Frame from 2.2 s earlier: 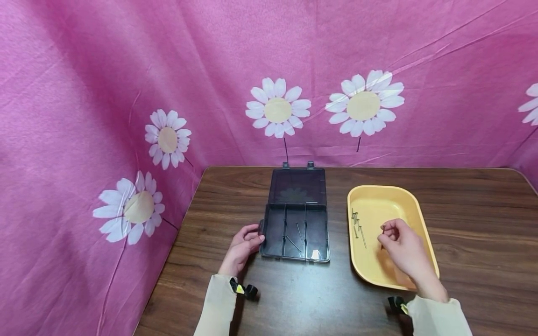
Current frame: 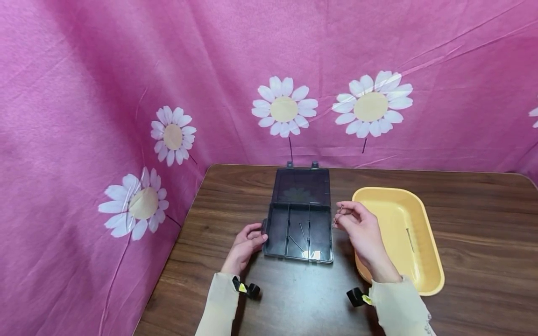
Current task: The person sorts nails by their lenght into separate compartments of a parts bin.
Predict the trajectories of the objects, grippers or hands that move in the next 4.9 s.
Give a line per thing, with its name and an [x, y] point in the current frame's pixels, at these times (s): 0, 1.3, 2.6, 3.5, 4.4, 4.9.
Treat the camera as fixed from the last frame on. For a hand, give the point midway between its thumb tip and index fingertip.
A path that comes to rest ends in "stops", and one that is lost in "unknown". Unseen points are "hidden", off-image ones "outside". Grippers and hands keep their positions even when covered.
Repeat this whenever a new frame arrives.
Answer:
long steel nail: [337, 217] [306, 228] [301, 228] hidden hidden hidden
right hand: [343, 213] [312, 221] [309, 218] [319, 213] [363, 202] [378, 210]

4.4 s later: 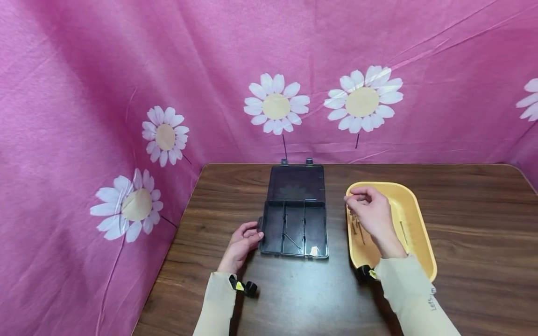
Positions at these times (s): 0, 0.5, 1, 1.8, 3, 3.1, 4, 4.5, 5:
right hand: [356, 197] [371, 204] [370, 223] [371, 227] [385, 236] [384, 236] [383, 235] [385, 229] [387, 224]

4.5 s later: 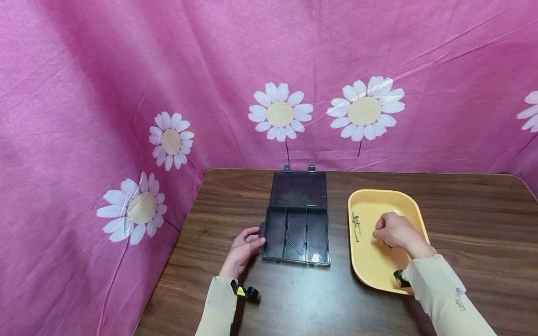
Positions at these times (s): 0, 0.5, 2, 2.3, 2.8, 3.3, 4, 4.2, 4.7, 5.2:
long steel nail: hidden hidden hidden [380, 212] [369, 212] [351, 214] [332, 217] [323, 220] [307, 227] [302, 230]
right hand: [387, 236] [389, 231] [391, 210] [387, 205] [374, 206] [357, 208] [338, 212] [331, 214] [314, 222] [308, 224]

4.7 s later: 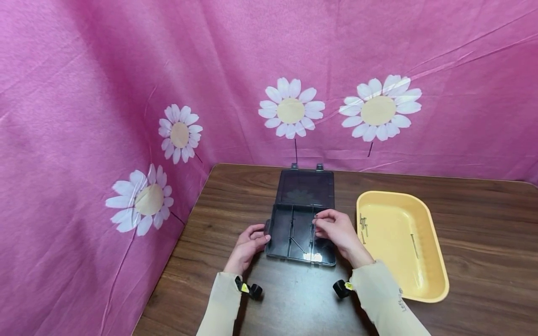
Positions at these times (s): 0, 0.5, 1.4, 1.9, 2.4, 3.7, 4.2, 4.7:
long steel nail: [314, 227] [309, 230] [305, 231] [295, 229] stops
right hand: [322, 222] [315, 224] [317, 225] [322, 221] [334, 215] [410, 230] [417, 235] [412, 240]

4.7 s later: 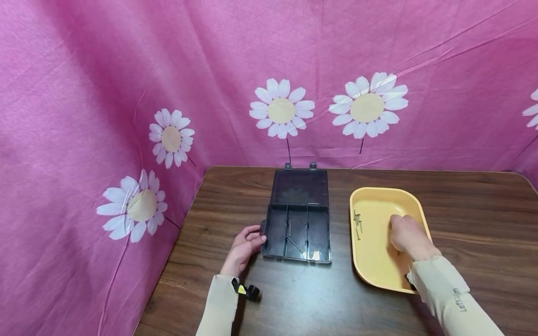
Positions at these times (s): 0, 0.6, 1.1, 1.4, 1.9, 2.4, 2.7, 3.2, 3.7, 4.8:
long steel nail: hidden [387, 241] [387, 242] [386, 241] [384, 234] [389, 231] [388, 228] [383, 218] [380, 214] [344, 211]
right hand: [405, 234] [396, 237] [395, 240] [393, 240] [390, 233] [391, 226] [392, 222] [389, 212] [387, 208] [350, 205]

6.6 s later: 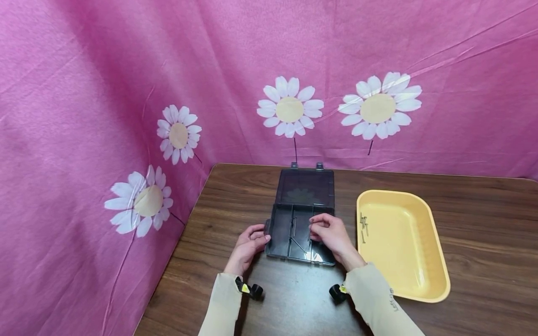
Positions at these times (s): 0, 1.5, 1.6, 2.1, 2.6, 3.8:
long steel nail: [309, 231] [298, 233] stops
right hand: [317, 226] [320, 223] [321, 222] [345, 208] [374, 195] [378, 225]

